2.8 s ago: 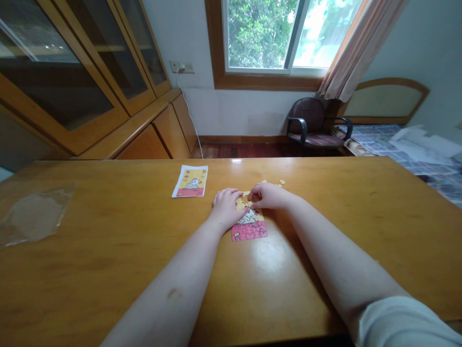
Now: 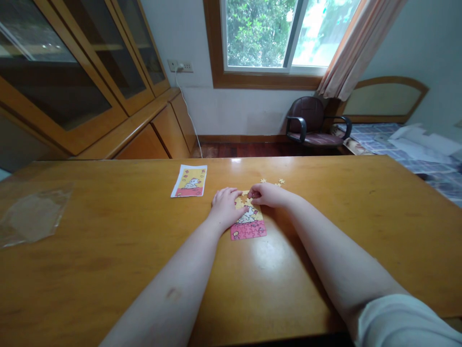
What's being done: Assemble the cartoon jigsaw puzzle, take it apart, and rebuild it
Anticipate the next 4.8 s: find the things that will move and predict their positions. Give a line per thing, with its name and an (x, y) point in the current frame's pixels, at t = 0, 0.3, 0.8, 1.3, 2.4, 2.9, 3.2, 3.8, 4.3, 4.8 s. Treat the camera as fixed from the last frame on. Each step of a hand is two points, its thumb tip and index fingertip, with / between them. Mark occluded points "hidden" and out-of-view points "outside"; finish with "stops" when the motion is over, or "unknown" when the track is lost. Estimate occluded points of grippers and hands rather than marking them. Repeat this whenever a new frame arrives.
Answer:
small yellow jigsaw piece: (263, 180) (263, 180) (262, 181) (262, 181) (256, 188) (244, 192) (242, 192) (240, 192) (240, 196) (241, 198)
left hand: (247, 207)/(243, 193) (248, 207)/(242, 194) (247, 208)/(248, 202) (245, 205)/(247, 198) (237, 197)/(240, 193) (239, 197)/(239, 193) (238, 198)/(239, 193) (238, 194)/(239, 197) (237, 193)/(237, 196) (236, 197)/(238, 195)
right hand: (254, 203)/(250, 199) (253, 198)/(254, 196) (253, 198)/(254, 196) (264, 179)/(264, 181) (257, 192)/(258, 189) (248, 192)/(246, 190) (248, 194)/(247, 194) (244, 195)/(240, 191) (246, 197)/(241, 194) (250, 202)/(247, 198)

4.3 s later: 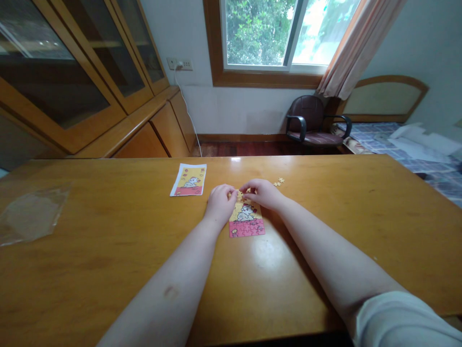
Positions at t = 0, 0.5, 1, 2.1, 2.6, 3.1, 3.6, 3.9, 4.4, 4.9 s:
small yellow jigsaw piece: (277, 183) (277, 183) (277, 183) hidden (270, 186) (272, 187) (260, 191) (259, 192) (257, 190) (252, 192)
small yellow jigsaw piece: (281, 179) (281, 179) (281, 179) hidden hidden (277, 181) (265, 189) (264, 191) (263, 192) hidden
left hand: (236, 192)/(236, 195) (235, 196)/(237, 194) (236, 197)/(237, 194) (240, 203)/(242, 201) (238, 197)/(241, 194) stops
right hand: (245, 196)/(240, 193) (250, 201)/(247, 196) (248, 199)/(246, 197) (271, 182)/(269, 180) (273, 190)/(269, 188) (279, 180)/(280, 177) (271, 187)/(266, 186) (269, 194)/(266, 190) (260, 189)/(257, 188) (252, 193)/(253, 193)

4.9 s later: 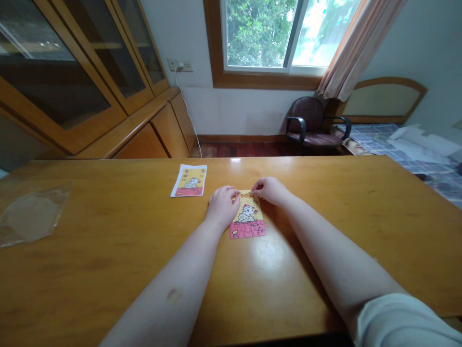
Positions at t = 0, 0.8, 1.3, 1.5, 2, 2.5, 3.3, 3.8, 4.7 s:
right hand: (253, 194)/(253, 194) (255, 196)/(254, 194) (252, 196)/(251, 195) (253, 194)/(251, 195) (251, 195)/(249, 196) (253, 195)/(245, 196) (254, 193)/(249, 196) (254, 196)/(249, 199) (264, 200)/(264, 199)

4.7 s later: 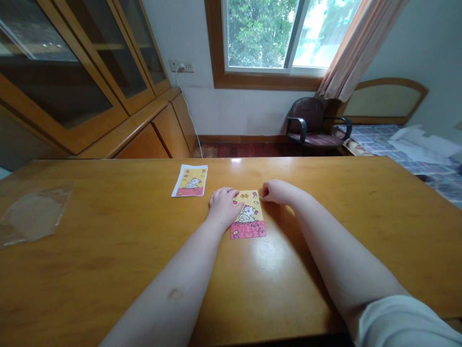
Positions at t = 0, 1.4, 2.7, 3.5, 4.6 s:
small yellow jigsaw piece: (262, 197) (245, 195) stops
right hand: (264, 200)/(264, 199) (247, 195)/(245, 197) stops

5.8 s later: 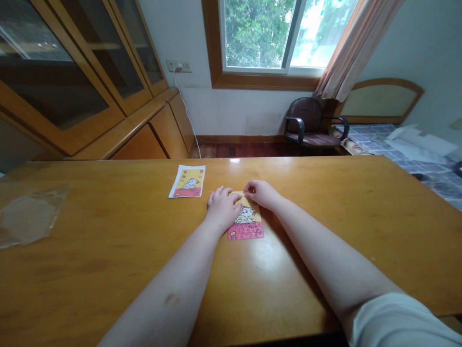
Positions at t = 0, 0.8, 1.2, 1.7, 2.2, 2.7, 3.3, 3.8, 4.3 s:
yellow and pink cartoon jigsaw puzzle: (245, 216) (245, 216) (248, 207) (244, 200) stops
left hand: (240, 204)/(241, 197) (242, 205)/(242, 199) (244, 205)/(236, 189) (244, 206)/(237, 188) (245, 205)/(233, 184) (241, 233)/(218, 200) (243, 233)/(221, 202) (242, 233)/(226, 199) (231, 183)/(225, 174)
right hand: (247, 195)/(246, 194) (245, 197)/(247, 193) (257, 177)/(256, 178) (249, 199)/(247, 180) (251, 201)/(260, 176) (259, 230)/(268, 194) unknown

